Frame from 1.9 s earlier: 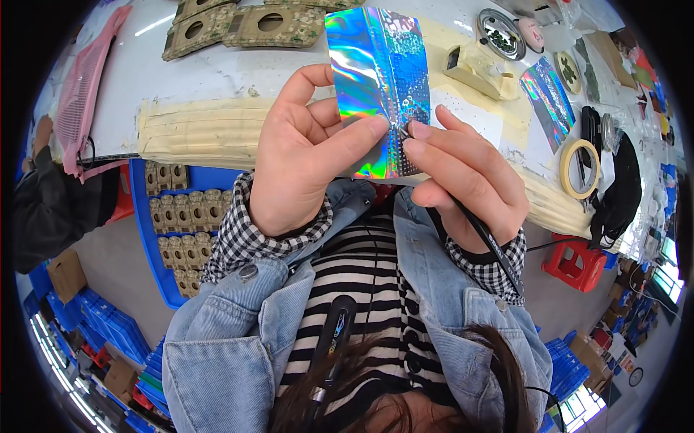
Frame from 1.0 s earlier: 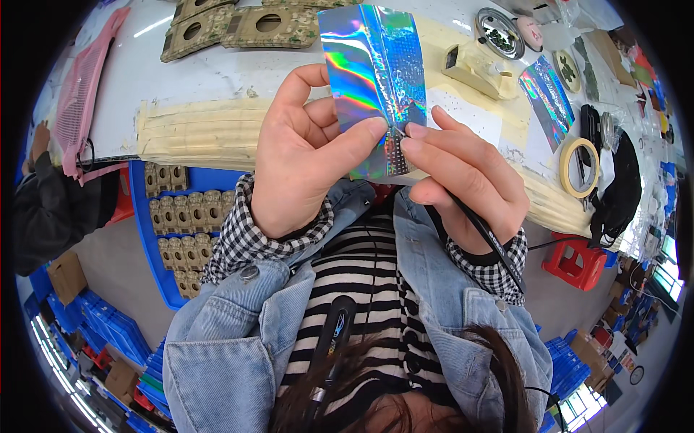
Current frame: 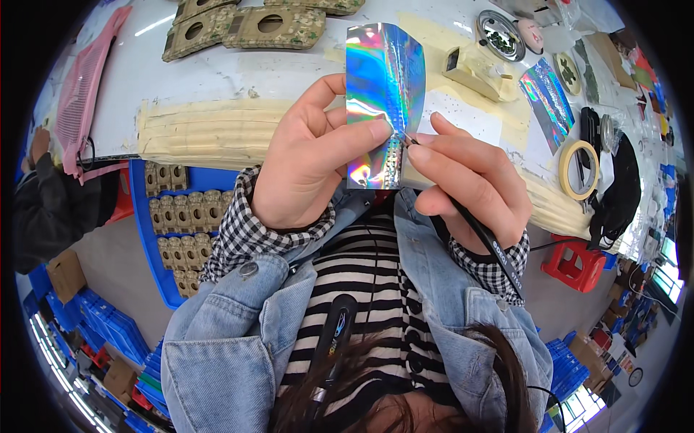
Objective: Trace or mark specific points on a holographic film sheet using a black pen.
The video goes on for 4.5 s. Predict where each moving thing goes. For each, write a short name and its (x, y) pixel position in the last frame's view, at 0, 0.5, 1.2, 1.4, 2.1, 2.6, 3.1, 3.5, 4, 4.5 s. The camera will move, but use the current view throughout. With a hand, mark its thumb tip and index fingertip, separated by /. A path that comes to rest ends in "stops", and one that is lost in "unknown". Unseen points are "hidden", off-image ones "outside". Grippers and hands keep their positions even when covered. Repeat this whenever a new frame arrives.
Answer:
holographic film sheet: (383, 102) (381, 107) (374, 103) (374, 103) (334, 77) (334, 75) (358, 78) (382, 84) stops
black pen-like tweezers: (466, 215) (466, 221) (461, 224) (461, 225) (475, 190) (458, 176) (503, 192) (462, 212) stops
left hand: (382, 123)/(371, 84) (385, 128)/(378, 87) (382, 131)/(365, 83) (382, 131)/(365, 85) (321, 95)/(300, 62) (315, 93)/(296, 61) (347, 103)/(323, 64) (375, 119)/(349, 67) (375, 122)/(346, 65) (377, 123)/(343, 67)
right hand: (416, 214)/(415, 150) (418, 221)/(415, 158) (403, 210)/(407, 164) (403, 212)/(407, 166) (427, 160)/(437, 133) (423, 145)/(429, 125) (453, 171)/(471, 134) (407, 200)/(413, 145) (409, 201)/(415, 148) (404, 195)/(410, 144)

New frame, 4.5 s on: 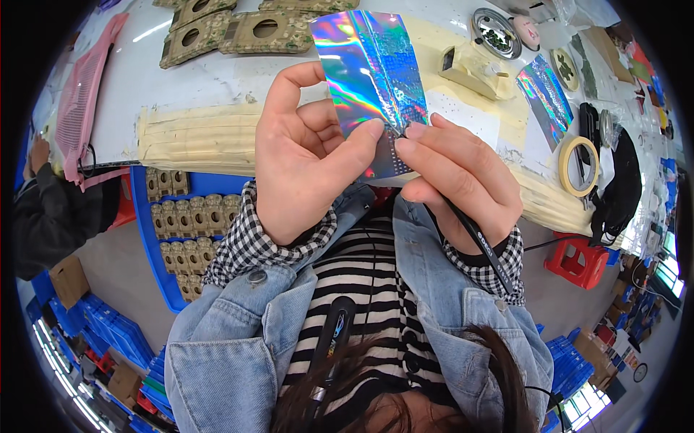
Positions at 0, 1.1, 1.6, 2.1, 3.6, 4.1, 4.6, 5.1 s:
holographic film sheet: (374, 89) (373, 77) (366, 92) (372, 98) (373, 83) (316, 68) stops
black pen-like tweezers: (457, 212) (454, 209) (448, 214) (445, 217) (439, 228) (456, 179) stops
left hand: (373, 125)/(338, 70) (383, 135)/(340, 74) (377, 123)/(346, 74) (375, 124)/(350, 78) (381, 127)/(340, 74) (320, 97)/(275, 60) (314, 98)/(278, 60) (301, 94)/(275, 60)
right hand: (402, 196)/(406, 146) (393, 180)/(405, 143) (393, 184)/(404, 144) (392, 186)/(402, 149) (392, 188)/(409, 151) (419, 145)/(428, 127) (419, 148)/(427, 127) (421, 151)/(422, 137)

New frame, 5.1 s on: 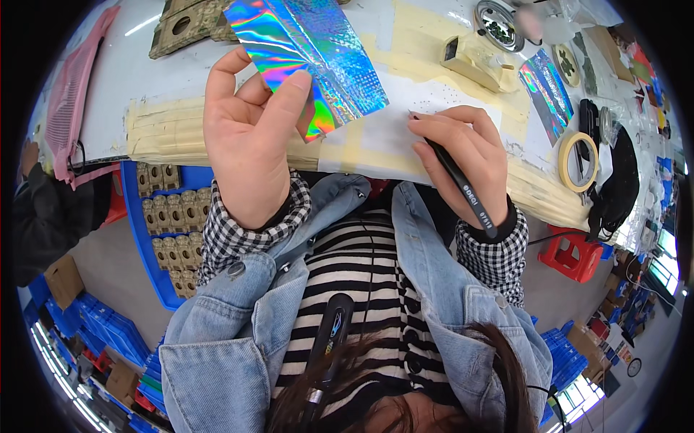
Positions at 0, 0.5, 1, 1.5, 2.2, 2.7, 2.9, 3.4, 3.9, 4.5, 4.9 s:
holographic film sheet: (311, 60) (304, 60) (358, 65) (374, 69) (368, 61) (376, 68) (377, 68) (375, 68) (373, 63) (381, 88) (381, 84)
black pen-like tweezers: (457, 174) (471, 181) (477, 197) (476, 195) (478, 190) (495, 191) (480, 203) (474, 201) (473, 197) (478, 200) (480, 198)
left hand: (297, 82)/(270, 47) (284, 78)/(257, 47) (355, 107)/(325, 57) (378, 115)/(345, 57) (378, 114)/(335, 52) (377, 116)/(347, 58) (381, 117)/(351, 62) (378, 116)/(346, 60) (378, 116)/(343, 58) (377, 107)/(355, 63) (376, 108)/(354, 62)
right hand: (420, 142)/(423, 128) (428, 155)/(443, 141) (410, 180)/(438, 130) (410, 169)/(430, 129) (414, 161)/(429, 125) (425, 172)/(452, 128) (414, 178)/(429, 141) (408, 177)/(421, 137) (413, 175)/(422, 131) (412, 181)/(424, 137) (412, 181)/(422, 137)

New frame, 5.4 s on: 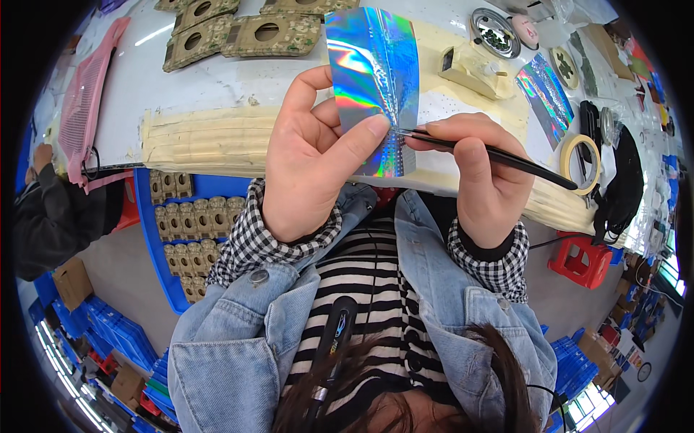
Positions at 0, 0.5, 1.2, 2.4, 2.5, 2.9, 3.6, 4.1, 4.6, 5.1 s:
holographic film sheet: (375, 88) (374, 86) (354, 77) (338, 74) (341, 75) (364, 80) (368, 84) (368, 83) (373, 94) (372, 95)
black pen-like tweezers: (488, 153) (487, 151) (502, 141) (511, 138) (510, 150) (493, 146) (482, 141) (481, 144) (463, 209) (457, 213)
left hand: (381, 119)/(352, 72) (380, 123)/(351, 71) (347, 106)/(322, 64) (335, 102)/(311, 64) (348, 109)/(334, 69) (373, 121)/(365, 81) (374, 121)/(349, 77) stops
right hand: (455, 142)/(436, 130) (457, 142)/(436, 127) (471, 123)/(449, 116) (461, 119)/(458, 105) (463, 134)/(458, 115) (451, 135)/(436, 118) (451, 132)/(431, 121) (446, 134)/(429, 123) (403, 194)/(414, 146) (403, 191)/(409, 149)

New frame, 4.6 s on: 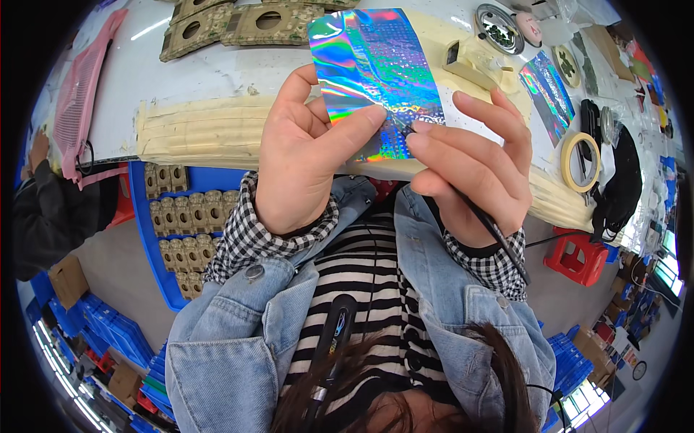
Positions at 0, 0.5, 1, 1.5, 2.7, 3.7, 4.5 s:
holographic film sheet: (377, 84) (376, 86) (372, 81) (379, 85) (365, 79) (372, 91) (351, 74)
black pen-like tweezers: (468, 202) (462, 206) (459, 208) (468, 206) (469, 202) (462, 218) (482, 207)
left hand: (378, 110)/(349, 68) (380, 111)/(350, 70) (379, 111)/(350, 72) (389, 112)/(364, 74) (384, 113)/(354, 73) (380, 108)/(368, 76) (348, 87)/(327, 58)
right hand: (408, 187)/(419, 138) (407, 184)/(414, 141) (405, 182)/(412, 139) (416, 198)/(419, 141) (397, 182)/(413, 139) (392, 188)/(408, 147) (418, 179)/(438, 144)

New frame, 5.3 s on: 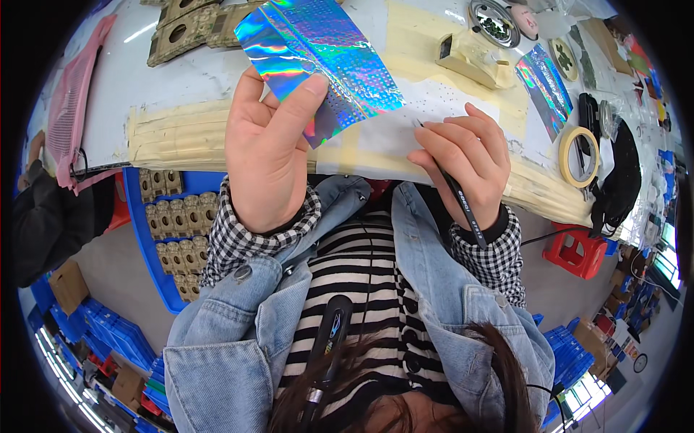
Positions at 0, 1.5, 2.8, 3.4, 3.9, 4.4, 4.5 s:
holographic film sheet: (319, 65) (327, 67) (351, 67) (347, 70) (347, 71) (319, 63) (318, 63)
black pen-like tweezers: (453, 184) (484, 193) (463, 202) (455, 208) (466, 215) (454, 163) (453, 161)
left hand: (306, 83)/(304, 52) (339, 97)/(334, 67) (377, 120)/(356, 66) (377, 120)/(356, 71) (370, 114)/(350, 67) (328, 90)/(316, 53) (326, 92)/(315, 53)
right hand: (414, 152)/(428, 135) (440, 158)/(457, 128) (408, 179)/(414, 133) (398, 179)/(412, 136) (409, 185)/(416, 138) (417, 128)/(424, 108) (418, 127)/(424, 107)

